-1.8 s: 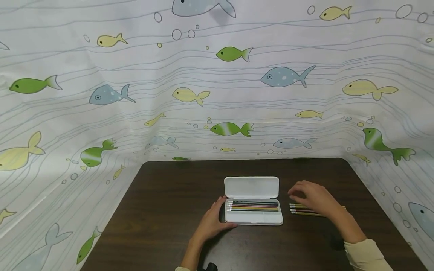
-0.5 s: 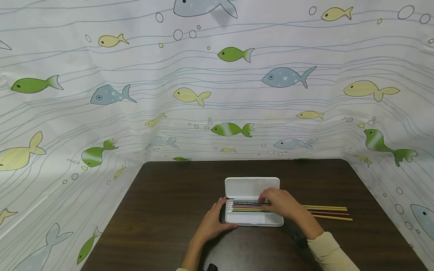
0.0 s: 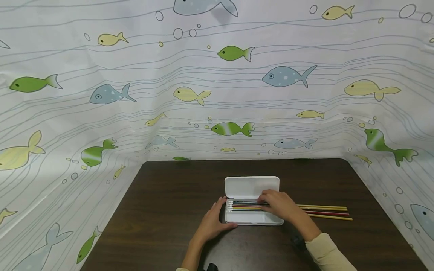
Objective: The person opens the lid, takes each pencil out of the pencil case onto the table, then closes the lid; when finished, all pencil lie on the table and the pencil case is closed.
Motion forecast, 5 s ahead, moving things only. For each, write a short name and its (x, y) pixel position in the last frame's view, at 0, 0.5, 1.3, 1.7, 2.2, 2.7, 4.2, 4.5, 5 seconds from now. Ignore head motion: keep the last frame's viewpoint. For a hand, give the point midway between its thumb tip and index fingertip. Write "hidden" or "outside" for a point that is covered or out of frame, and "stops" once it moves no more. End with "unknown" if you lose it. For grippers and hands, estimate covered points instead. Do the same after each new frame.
yellow pencil: (254, 209) (254, 209) (253, 208) (253, 208) (256, 204) (281, 200) (316, 191) (316, 195) (315, 199)
right hand: (257, 209) (256, 210) (257, 212) (257, 211) (260, 206) (287, 204) (327, 196) (324, 199) (322, 204)

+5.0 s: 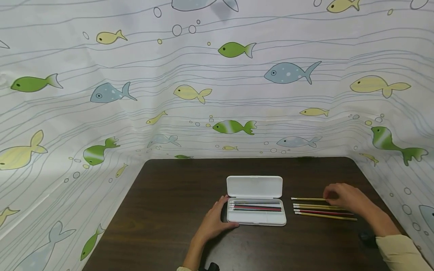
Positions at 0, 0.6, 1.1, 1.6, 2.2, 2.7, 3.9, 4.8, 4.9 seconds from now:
right hand: (326, 204) (326, 205) (316, 197) (284, 198) (265, 199) (267, 205) (266, 210) stops

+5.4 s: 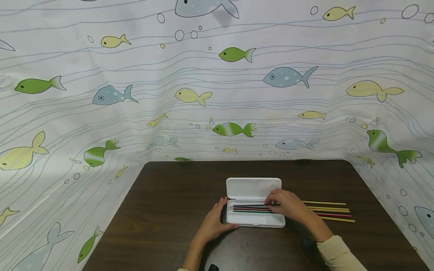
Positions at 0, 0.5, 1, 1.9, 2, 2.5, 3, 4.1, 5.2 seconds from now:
dark gray pencil: (254, 205) (266, 203) (300, 201) (315, 192) (314, 191) (315, 195) (315, 198) stops
right hand: (265, 209) (279, 207) (309, 205) (331, 198) (330, 196) (330, 202) (330, 203) (316, 194) (261, 204)

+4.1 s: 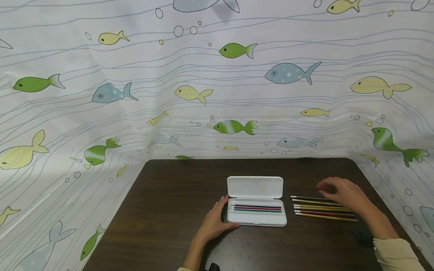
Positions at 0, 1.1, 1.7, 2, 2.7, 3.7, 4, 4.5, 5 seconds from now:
dark navy pencil: (256, 205) (256, 205) (256, 205) (256, 206) (256, 206) (258, 199) (263, 202) (294, 204) (320, 203)
right hand: (319, 193) (263, 203) (265, 208) (266, 208) (264, 211) (267, 204) (273, 206) (306, 209) (335, 211)

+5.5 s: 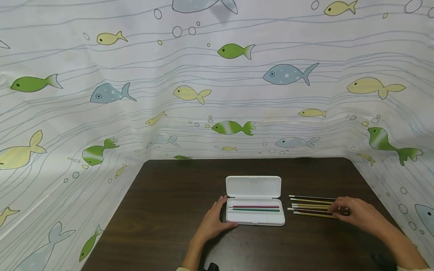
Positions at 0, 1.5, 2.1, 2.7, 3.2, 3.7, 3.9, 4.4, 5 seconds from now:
dark navy pencil: (317, 212) (320, 219) stops
right hand: (331, 218) (333, 226) (324, 212) (273, 200) (264, 200) (261, 208) stops

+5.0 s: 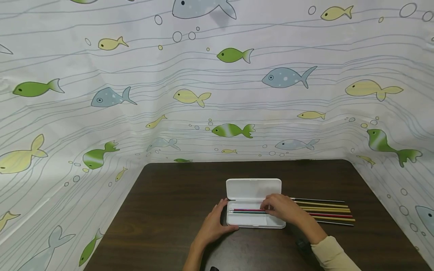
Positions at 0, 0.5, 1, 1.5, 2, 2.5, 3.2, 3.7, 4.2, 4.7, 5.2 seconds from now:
red pencil: (254, 210) (258, 199) (264, 201) (291, 203) (320, 204) (322, 214) (323, 225) stops
right hand: (261, 213) (267, 203) (275, 205) (301, 207) (333, 210) (335, 222) (333, 232) (333, 233) (339, 223) (311, 207) (269, 199)

